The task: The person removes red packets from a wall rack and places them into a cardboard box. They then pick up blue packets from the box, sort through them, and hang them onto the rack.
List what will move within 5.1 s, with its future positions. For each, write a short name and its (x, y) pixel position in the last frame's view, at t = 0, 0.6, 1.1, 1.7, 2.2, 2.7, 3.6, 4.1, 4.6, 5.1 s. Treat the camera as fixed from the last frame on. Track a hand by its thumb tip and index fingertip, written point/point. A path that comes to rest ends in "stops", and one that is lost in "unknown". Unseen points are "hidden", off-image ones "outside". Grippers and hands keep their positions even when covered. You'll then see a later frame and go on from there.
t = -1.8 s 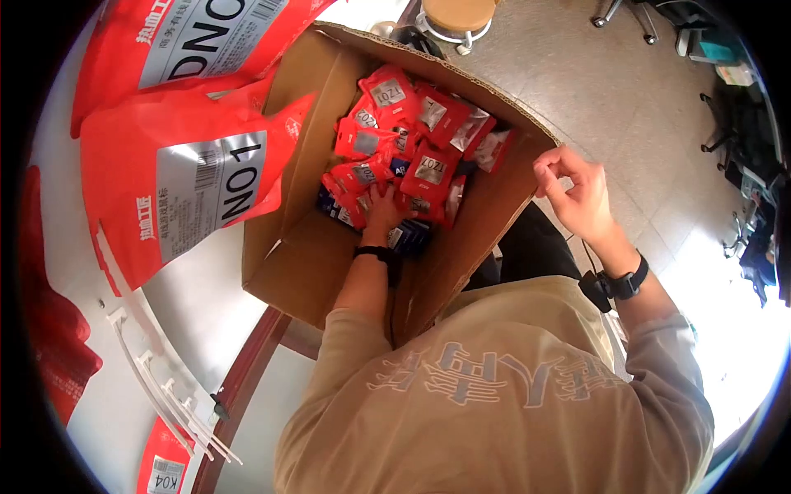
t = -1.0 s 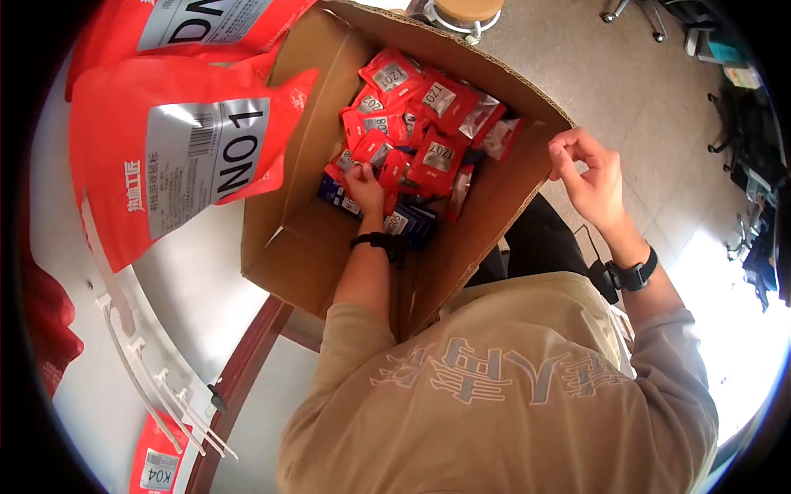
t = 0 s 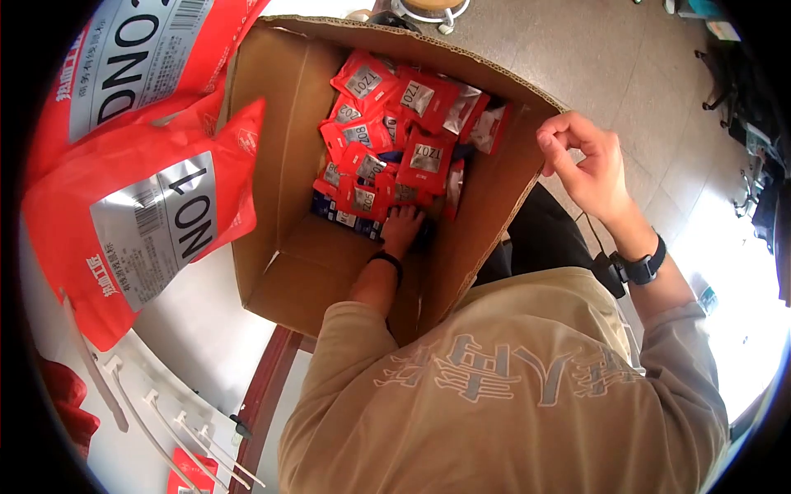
stack of blue packets: (383, 227) (380, 246) (331, 333) outside outside (442, 485) (477, 413) (500, 377) stops
left hand: (415, 220)/(419, 210) (401, 238)/(401, 223) (335, 278)/(307, 251) (342, 484)/(309, 444) outside/(356, 474) (427, 443)/(425, 433) (510, 400)/(497, 370) (531, 375)/(520, 344) stops
right hand: (544, 136)/(544, 139) (541, 133)/(544, 138) (482, 307)/(482, 260) (482, 460)/(426, 410) (440, 477)/(403, 452) (426, 471)/(409, 443) (383, 228)/(360, 217) (393, 198)/(386, 187) (408, 210)/(406, 214) (407, 205)/(407, 204)

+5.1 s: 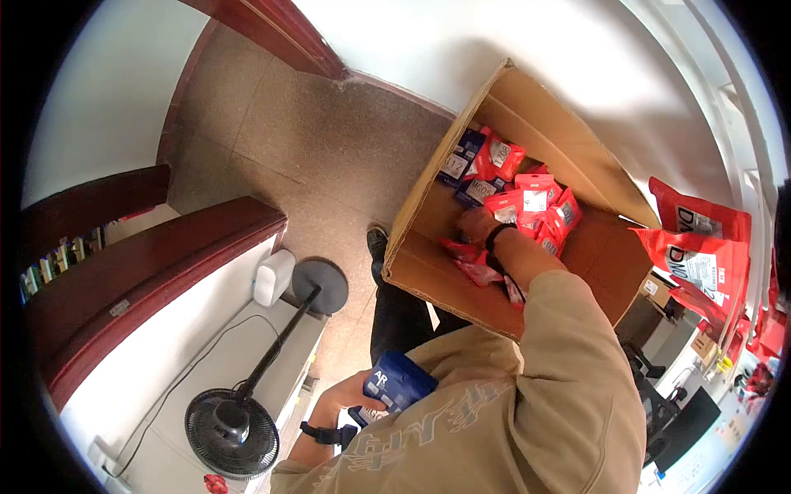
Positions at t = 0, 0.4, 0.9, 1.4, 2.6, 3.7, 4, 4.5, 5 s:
stack of blue packets: (393, 388) (384, 388) (380, 386) (378, 385) (353, 367) (376, 437) (454, 443) (577, 411) (622, 367)
second stack of blue packets: (478, 191) (478, 191) (478, 191) (473, 190) (465, 197) hidden outside outside hidden
left hand: (385, 407)/(396, 377) (377, 407)/(388, 375) (372, 405)/(383, 374) (372, 404)/(382, 374) (351, 384)/(355, 349) (390, 445)/(411, 401) (420, 471)/(454, 411) (532, 435)/(545, 407) (589, 404)/(595, 366)
right hand: (470, 229)/(463, 225) (489, 249)/(485, 233) (473, 242)/(477, 225) (483, 224)/(480, 214) (487, 202)/(485, 179) outside outside/(442, 488) outside outside/(642, 468)

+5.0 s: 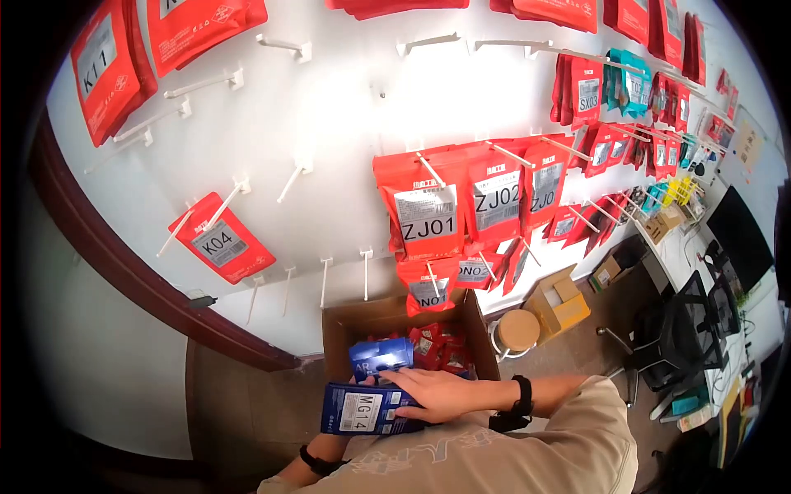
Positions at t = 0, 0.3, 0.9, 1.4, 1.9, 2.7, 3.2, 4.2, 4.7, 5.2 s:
stack of blue packets: (381, 361) (381, 355) (375, 391) (385, 371) (386, 373) (334, 386) (361, 379) (352, 401) (334, 399) (347, 400)
second stack of blue packets: (371, 409) (394, 397) (412, 375) (416, 390) (413, 383) (339, 374) (361, 379) hidden hidden hidden
blue MG14 packet: (368, 409) (388, 396) (407, 373) (404, 388) (409, 384) (330, 394) (359, 385) (352, 401) (361, 402) (401, 392)
blue MG15 packet: hidden hidden hidden hidden hidden hidden hidden hidden (327, 399) (349, 402)
left hand: (368, 380)/(374, 371) (370, 368)/(385, 363) (351, 367)/(362, 357) (369, 370)/(378, 362) (368, 365)/(378, 361) (317, 386)/(347, 371) (340, 369)/(364, 367) (320, 343)/(332, 339) (307, 358)/(321, 344) (322, 361)/(330, 350)
right hand: (400, 410)/(384, 371) (423, 395)/(407, 369) (448, 392)/(428, 363) (434, 397)/(426, 369) (445, 367)/(421, 349) (329, 351)/(325, 313) (365, 361)/(394, 329) (350, 383)/(350, 363) (364, 393)/(357, 378) (407, 381)/(397, 367)

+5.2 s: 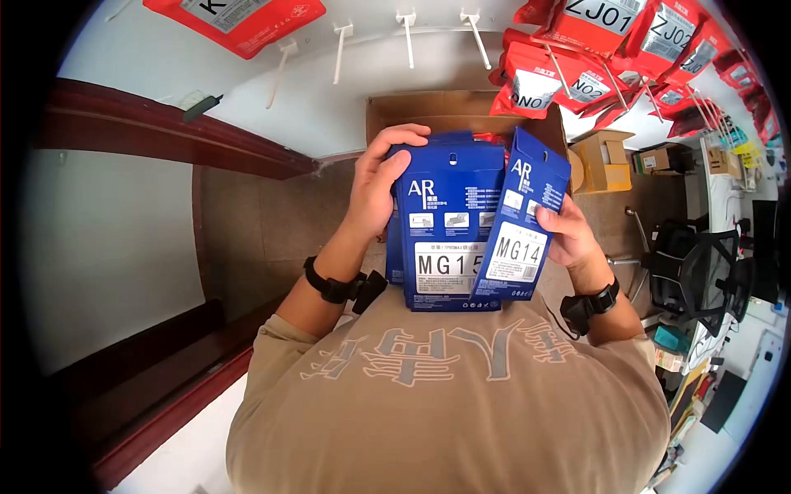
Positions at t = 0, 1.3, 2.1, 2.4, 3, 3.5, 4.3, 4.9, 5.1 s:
stack of blue packets: (445, 225) (346, 239) (323, 244) (316, 256) (294, 276) (296, 283) (298, 283) stops
blue MG14 packet: (522, 220) (414, 233) (436, 195) (363, 216) (316, 236) (305, 249) (312, 247) (317, 242) (319, 240)
blue MG15 packet: (447, 228) (360, 240) (367, 222) (340, 286) (330, 167) (301, 131) (295, 132) (297, 131) (298, 123)
blue MG02 packet: hidden hidden (327, 246) (311, 256) (298, 291) (298, 298) (302, 300) stops
left hand: (409, 155)/(422, 138) (330, 184)/(326, 179) (296, 191)/(298, 188) (290, 196)/(298, 193) (266, 230)/(264, 216) (259, 242)/(256, 235) (262, 240)/(261, 233) (266, 234)/(265, 228) (266, 232)/(265, 226)
right hand: (539, 206)/(518, 180) (398, 206)/(397, 179) (405, 177)/(412, 143) (330, 202)/(346, 172) (319, 99)/(320, 104) (290, 100)/(304, 97) (290, 105)/(304, 101) (289, 99)/(304, 95) (296, 102)/(311, 93)

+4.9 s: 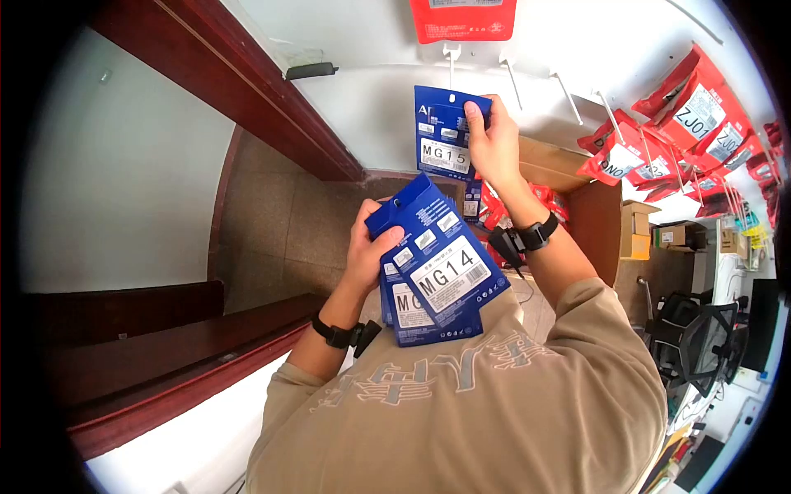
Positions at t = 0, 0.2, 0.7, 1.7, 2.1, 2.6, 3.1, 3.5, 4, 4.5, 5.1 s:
stack of blue packets: (424, 287) (424, 285) (431, 273) (455, 257) (493, 260) (572, 269) (605, 270) (616, 264) (618, 258) stops
blue MG14 packet: (438, 249) (439, 248) (461, 239) (508, 129) stops
blue MG15 packet: (447, 133) (446, 126) (443, 114) stops
blue MG02 packet: (424, 303) (424, 301) (430, 282) (456, 257) (524, 257) (648, 257) (644, 262) (650, 256) (678, 245) (645, 258) (686, 251)
left hand: (398, 226)/(390, 219) (398, 223)/(390, 217) (418, 210)/(412, 201) (448, 202)/(440, 195) (501, 204)/(501, 191) (569, 224)/(571, 203) (610, 226)/(603, 205) (620, 229)/(615, 205) (612, 224)/(613, 200) (624, 229)/(616, 198) (613, 225)/(615, 196)
right hand: (467, 100)/(474, 103) (467, 106)/(474, 104) (473, 199)/(476, 192) (526, 176)/(542, 170) (544, 249)/(551, 228) (663, 250)/(659, 234) (656, 254)/(649, 240) (662, 249)/(654, 237) (689, 243)/(681, 227) (656, 251)/(647, 241) (697, 248)/(688, 234)

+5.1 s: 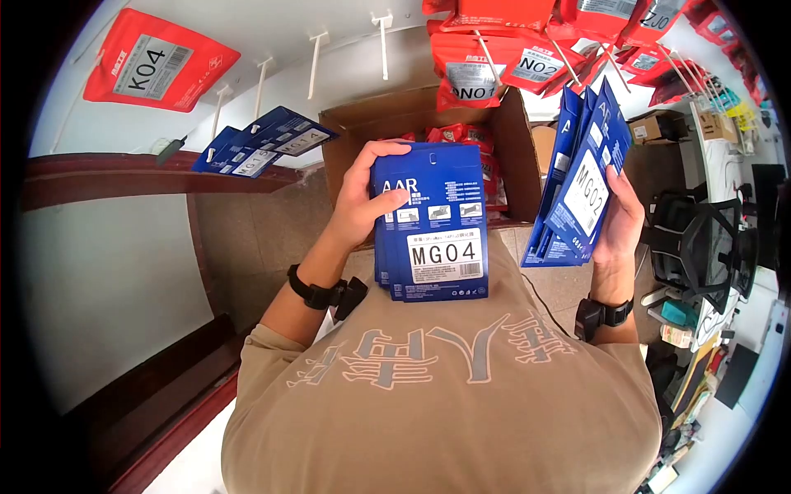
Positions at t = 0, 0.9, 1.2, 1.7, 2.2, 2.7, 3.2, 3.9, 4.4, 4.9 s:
stack of blue packets: (433, 222) (426, 218) (417, 216) (425, 213) (401, 218) (380, 238) (364, 267) (350, 267) (317, 257) (281, 260)
blue MG02 packet: (591, 173) (539, 186) (495, 190) (548, 176) (505, 183) (466, 211) (434, 240) (355, 257) (315, 258) (276, 258)
blue MG14 packet: hidden hidden hidden (438, 214) (420, 216) (393, 238) (366, 266) (405, 193) (362, 223) (318, 197)
left hand: (407, 190)/(406, 149) (419, 185)/(409, 137) (420, 181)/(408, 138) (412, 182)/(406, 134) (416, 188)/(404, 136) (394, 203)/(375, 154) (352, 217)/(368, 195) (329, 244)/(335, 201) (287, 243)/(297, 201) (251, 249)/(262, 218)
right hand: (609, 165)/(589, 145) (563, 171)/(537, 155) (518, 179)/(509, 162) (584, 163)/(553, 144) (530, 175)/(513, 158) (487, 200)/(472, 186) (453, 244)/(449, 212) (416, 208)/(436, 142) (368, 189)/(386, 131) (317, 158)/(322, 119)

